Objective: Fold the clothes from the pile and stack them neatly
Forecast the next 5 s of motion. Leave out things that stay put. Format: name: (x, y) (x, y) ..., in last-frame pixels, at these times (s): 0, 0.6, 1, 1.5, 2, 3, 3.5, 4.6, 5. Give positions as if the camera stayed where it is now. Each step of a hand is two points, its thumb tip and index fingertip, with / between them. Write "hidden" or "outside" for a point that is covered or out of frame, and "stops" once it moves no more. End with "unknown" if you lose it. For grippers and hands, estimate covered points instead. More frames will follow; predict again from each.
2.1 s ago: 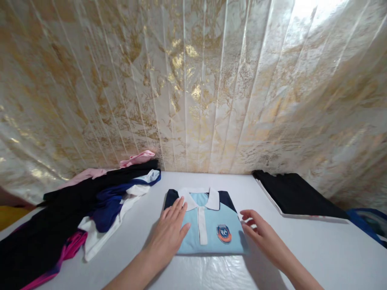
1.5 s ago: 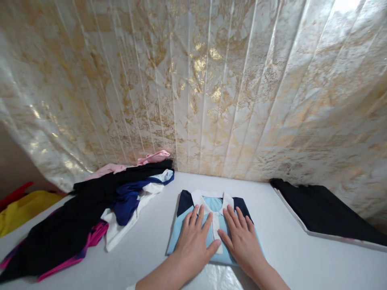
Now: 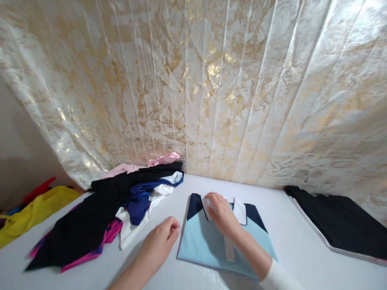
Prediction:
light blue polo shirt: (225, 235) (232, 243) (232, 242) (234, 244) (235, 244) (233, 239) (252, 275) (373, 223) (382, 231)
left hand: (177, 229)/(180, 232) (183, 231)/(181, 235) (189, 220)/(186, 233) (190, 235)/(179, 248) (183, 230)/(185, 227) (193, 220)/(190, 217) (198, 227)/(189, 217) (333, 210)/(325, 207) (330, 218)/(317, 210)
right hand: (212, 208)/(205, 199) (200, 235)/(197, 214) (202, 232)/(201, 212) (200, 233)/(200, 213) (200, 232)/(199, 213) (258, 226)/(262, 214) (262, 241)/(258, 227) outside (351, 215)/(350, 208)

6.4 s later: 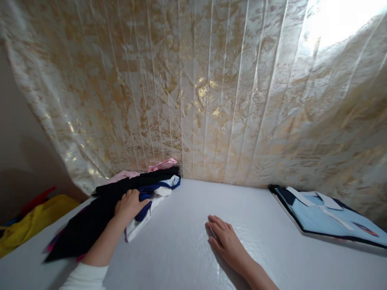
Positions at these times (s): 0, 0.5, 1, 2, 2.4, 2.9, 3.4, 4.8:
white T-shirt with pink cartoon patch: (143, 217) (143, 217) (148, 201) (269, 252) (256, 254) (238, 238) (212, 234) (225, 226)
black garment: (91, 222) (86, 217) (103, 212) stops
left hand: (148, 200)/(144, 200) (126, 191)/(129, 191) (151, 190)/(152, 193) (236, 217)/(235, 215) (186, 198)/(187, 193) (202, 207)/(203, 207) (190, 202)/(187, 207) (232, 279)/(236, 280)
right hand: (213, 240)/(206, 227) (213, 238)/(206, 228) (215, 238)/(206, 228) (259, 202)/(244, 199) (253, 200)/(237, 201) unknown

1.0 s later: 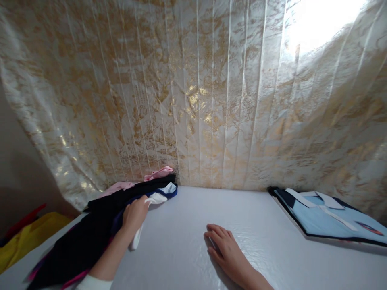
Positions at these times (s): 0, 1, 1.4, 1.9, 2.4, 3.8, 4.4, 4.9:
white T-shirt with pink cartoon patch: (144, 214) (273, 261) (260, 265) (239, 248) (211, 246) (225, 236) (224, 237) (224, 234)
left hand: (146, 202)/(147, 205) (234, 226)/(234, 223) (183, 208)/(185, 202) (200, 217)/(201, 216) (187, 212)/(184, 217) outside outside (216, 271)/(227, 265)
right hand: (215, 250)/(205, 239) (257, 206)/(243, 204) (252, 205)/(236, 207) unknown

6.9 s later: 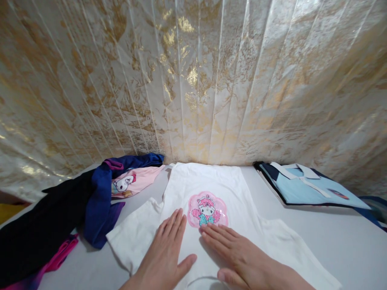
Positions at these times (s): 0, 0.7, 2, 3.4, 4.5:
left hand: (191, 253)/(189, 217) (188, 254)/(203, 238) (187, 254)/(201, 228) (186, 254)/(192, 224) (187, 255)/(190, 223)
right hand: (219, 278)/(202, 237) (223, 262)/(214, 221) (220, 259)/(210, 224) (212, 249)/(204, 220) (198, 246)/(191, 213)

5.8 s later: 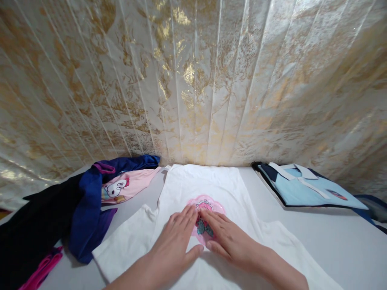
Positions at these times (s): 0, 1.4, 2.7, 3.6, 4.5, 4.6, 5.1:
left hand: (198, 245)/(200, 214) (194, 265)/(212, 246) (194, 272)/(215, 245) (194, 272)/(213, 236) (204, 264)/(220, 237) stops
right hand: (208, 246)/(201, 212) (240, 271)/(222, 235) (234, 257)/(222, 226) (240, 247)/(230, 224) (239, 248)/(228, 227) (238, 248)/(228, 226) (240, 243)/(229, 226)

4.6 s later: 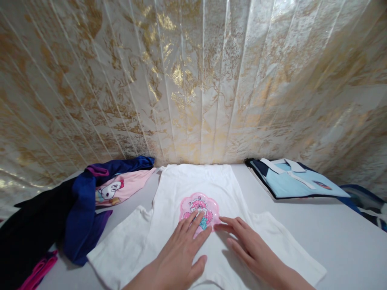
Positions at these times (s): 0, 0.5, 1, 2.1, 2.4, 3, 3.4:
left hand: (198, 258)/(211, 229) (199, 259)/(211, 229) (199, 258)/(212, 228) (203, 243)/(206, 216) (202, 244)/(203, 215) (206, 253)/(216, 226) (206, 255)/(205, 218)
right hand: (228, 239)/(219, 220) (231, 235)/(220, 220) (229, 236)/(216, 223) (224, 221)/(219, 204) (223, 229)/(216, 208) (227, 230)/(218, 208) (222, 247)/(211, 215)

